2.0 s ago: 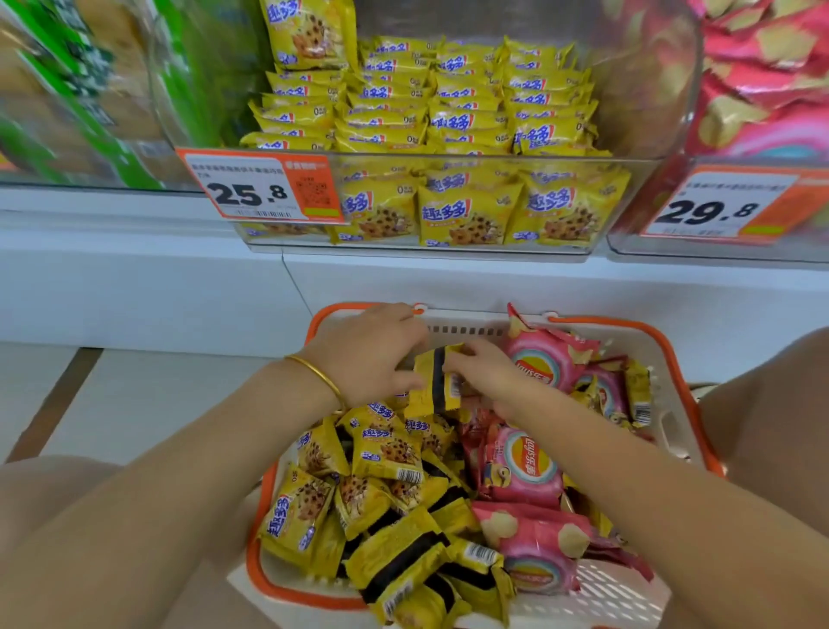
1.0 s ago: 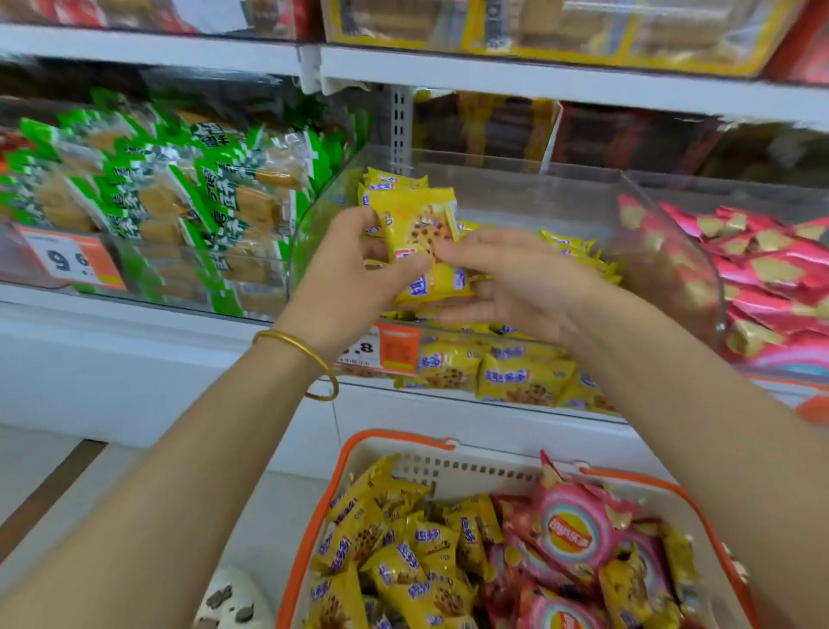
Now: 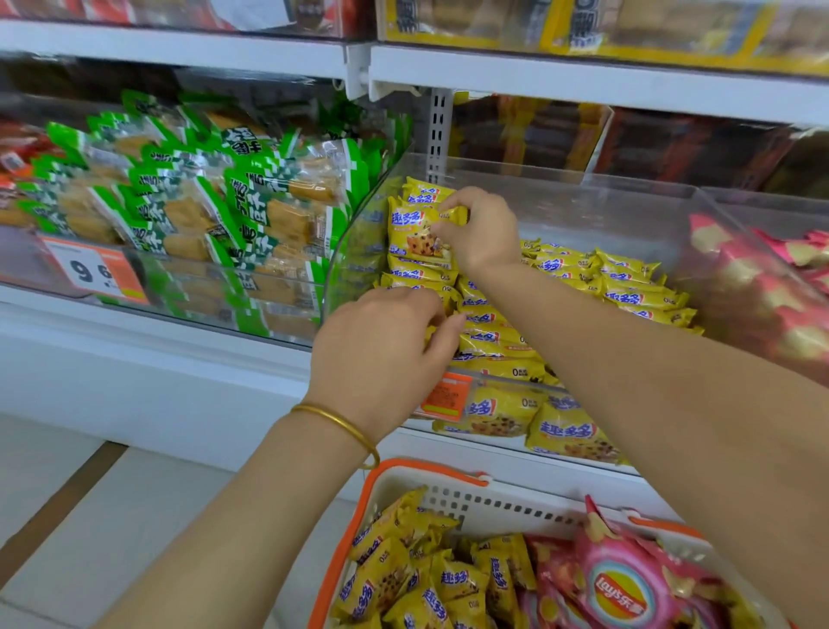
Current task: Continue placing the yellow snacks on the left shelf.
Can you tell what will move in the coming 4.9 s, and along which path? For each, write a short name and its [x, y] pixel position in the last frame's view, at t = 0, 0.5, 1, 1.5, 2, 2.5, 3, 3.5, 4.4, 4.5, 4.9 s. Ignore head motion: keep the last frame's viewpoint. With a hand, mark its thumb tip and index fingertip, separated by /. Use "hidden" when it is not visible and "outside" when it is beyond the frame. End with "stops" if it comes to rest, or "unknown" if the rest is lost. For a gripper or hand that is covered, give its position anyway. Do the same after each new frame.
yellow cookie packet: [466, 613] [466, 613] outside [491, 628] [598, 521] [429, 232] [411, 247] stops
yellow cookie packet: [420, 610] [420, 610] [420, 610] [420, 610] [420, 610] [420, 610] [420, 610] [420, 610] outside [414, 617] [463, 585]
left hand: [465, 312]/[439, 325] [464, 312]/[441, 315] [524, 594]/[497, 581] [503, 583]/[478, 552] [605, 510]/[578, 435] [447, 327]/[418, 362] [445, 322]/[423, 355] [449, 322]/[428, 355] [498, 487]/[486, 478] [499, 486]/[486, 479] [513, 549]/[500, 498]
right hand: [435, 216]/[438, 203] [471, 241]/[488, 207] outside/[484, 599] outside/[488, 572] [649, 566]/[612, 515] [430, 232]/[449, 205] [416, 247]/[425, 222] [423, 244]/[445, 206] [432, 612]/[464, 606] outside/[441, 623] [472, 606]/[478, 555]

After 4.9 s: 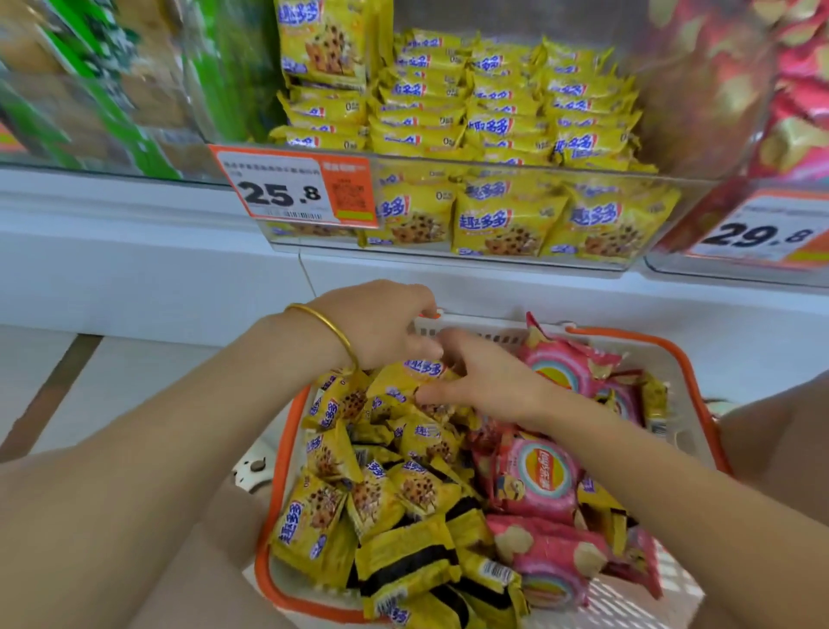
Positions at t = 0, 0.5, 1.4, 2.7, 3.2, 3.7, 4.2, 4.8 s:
yellow cookie packet: [409, 385] [431, 169] [317, 49] [309, 49] [309, 49] [309, 49] hidden hidden
yellow cookie packet: [429, 438] [429, 438] [429, 438] [418, 433] [434, 348] [364, 26] [314, 76] [313, 76]
left hand: [443, 343]/[437, 309] [397, 80]/[383, 60] [332, 81]/[314, 117] [431, 329]/[421, 323] [433, 338]/[431, 312] [295, 79]/[299, 73] [340, 121]/[336, 151] [396, 244]/[394, 234]
right hand: [411, 392]/[418, 357] [440, 153]/[454, 107] [304, 45]/outside [423, 445]/[436, 422] [441, 363]/[439, 328] [357, 28]/outside [302, 57]/[305, 11] [423, 170]/[407, 151]

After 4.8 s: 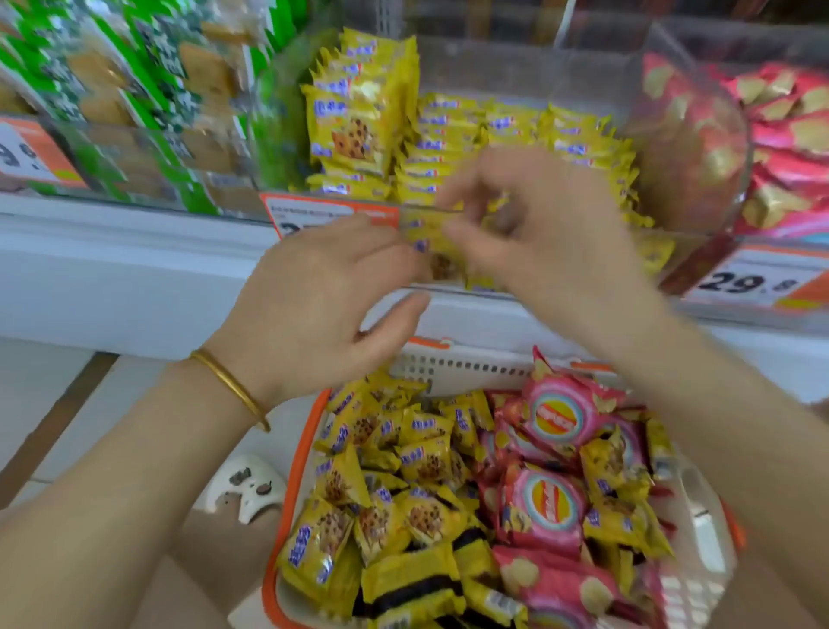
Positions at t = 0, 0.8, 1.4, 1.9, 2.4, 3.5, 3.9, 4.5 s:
yellow cookie packet: [433, 516] [426, 515] [438, 390] [365, 114] [339, 138] [343, 155] stops
yellow cookie packet: hidden hidden [442, 520] [442, 520] [442, 520] [442, 519] [456, 492] [450, 399]
left hand: [423, 286]/[419, 276] [447, 407]/[450, 393] [446, 358]/[442, 342] [326, 162]/[324, 167] [371, 215]/[346, 207] [473, 419]/[453, 417] [462, 417]/[460, 414] [458, 397]/[444, 355]
right hand: [448, 223]/[435, 208] [416, 517]/[425, 486] [441, 390]/[448, 351] [369, 125]/[384, 72] [341, 156]/[347, 101] [457, 565]/[462, 511] [455, 494]/[468, 459] [496, 345]/[471, 385]

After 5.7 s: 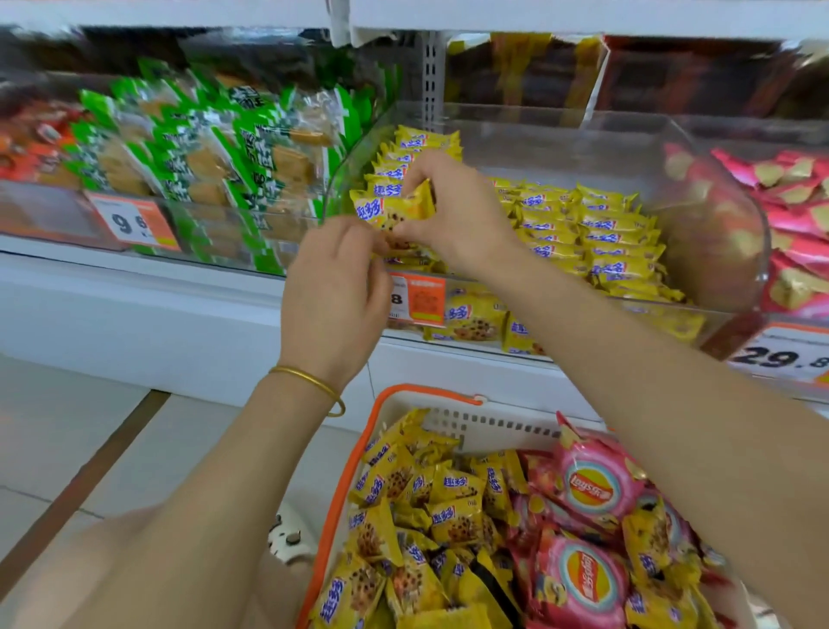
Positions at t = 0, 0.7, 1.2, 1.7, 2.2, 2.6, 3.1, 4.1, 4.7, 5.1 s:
yellow cookie packet: hidden hidden outside [541, 603] [511, 498] [514, 463] [491, 401] [382, 232] [381, 245] [381, 245]
yellow cookie packet: [443, 620] [443, 620] [443, 620] [443, 620] [443, 620] [443, 620] [443, 620] [443, 620] [443, 620] outside
left hand: [370, 259]/[376, 251] [396, 274]/[393, 264] [495, 464]/[490, 451] [516, 495]/[506, 488] [512, 467]/[503, 462] [510, 433]/[499, 407] [506, 368]/[500, 317] [376, 270]/[380, 256] [458, 388]/[467, 370] [487, 443]/[479, 445]
right hand: [388, 225]/[403, 191] [427, 225]/[427, 182] outside/[527, 625] [531, 566]/[535, 566] [538, 433]/[531, 486] [523, 457]/[511, 455] [489, 412]/[484, 362] [397, 250]/[409, 210] [472, 548]/[465, 524] outside/[459, 593]

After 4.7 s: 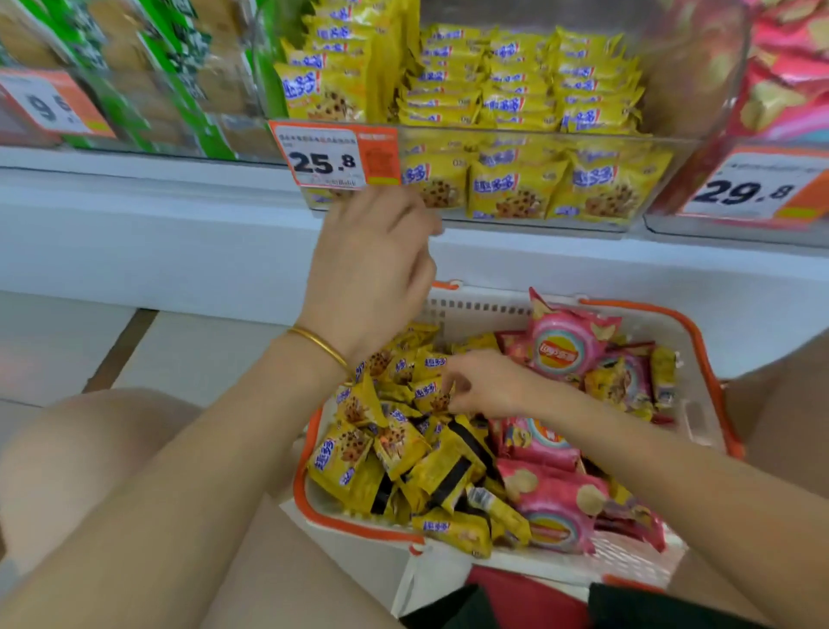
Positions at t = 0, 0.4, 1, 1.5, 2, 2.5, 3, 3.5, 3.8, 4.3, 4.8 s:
yellow cookie packet: [447, 473] [446, 471] [475, 366] [446, 269] [353, 49] [331, 74] [339, 84] [341, 89] [338, 91] [334, 92] [347, 93]
left hand: [417, 247]/[428, 233] [453, 305]/[449, 314] [473, 327]/[464, 320] [455, 251]/[441, 247] [269, 83]/[281, 9] [292, 74]/[305, 27] [330, 87]/[326, 36] [325, 97]/[316, 42] [316, 107]/[309, 51] [299, 82]/[311, 44] [319, 96]/[315, 57]
right hand: [448, 407]/[442, 390] [452, 499]/[440, 448] [465, 356]/[461, 325] [449, 281]/[455, 239] [377, 53]/[377, 8] [343, 49]/[337, 43] [385, 75]/[353, 60] [369, 47]/[378, 48] [375, 42]/[381, 39] [334, 87]/[340, 56] [345, 112]/[355, 104]

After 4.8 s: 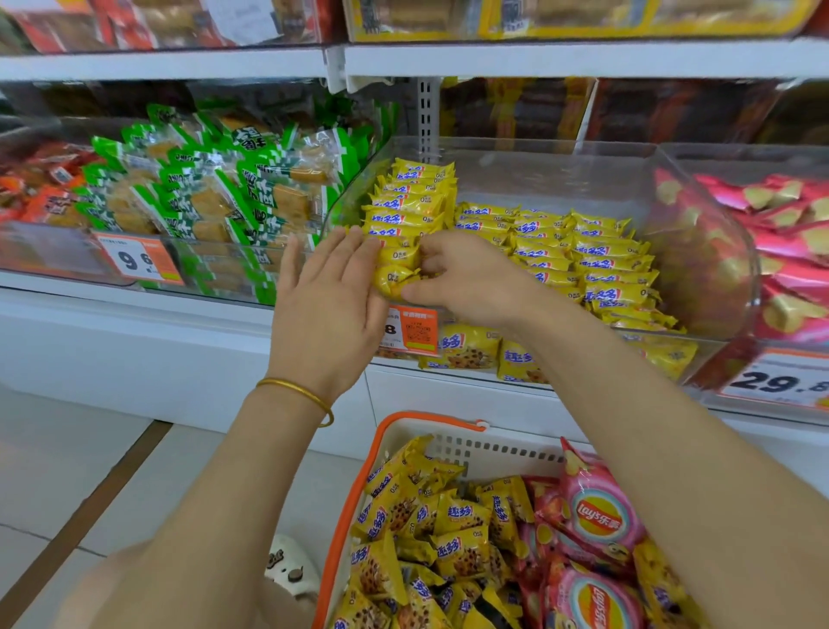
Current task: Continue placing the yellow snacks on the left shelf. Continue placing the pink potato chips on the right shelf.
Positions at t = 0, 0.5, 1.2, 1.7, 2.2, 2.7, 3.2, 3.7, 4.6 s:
yellow cookie packet: [396, 272] [358, 276] [358, 276] [358, 276] [358, 276] [358, 276] [358, 276] hidden hidden
pink Lay's chip bag: [593, 599] [593, 599] [593, 599] [547, 575] [527, 570] [595, 560] outside outside outside
left hand: [375, 282]/[371, 244] [523, 487]/[508, 484] [556, 510]/[549, 498] [533, 565]/[505, 522] [518, 578]/[496, 519] [598, 548]/[574, 483] outside/[806, 387] outside outside
right hand: [396, 292]/[404, 283] [583, 475]/[563, 465] [601, 618]/[543, 556] [572, 554]/[575, 534] [532, 567]/[576, 554] [606, 537]/[600, 469] outside outside outside

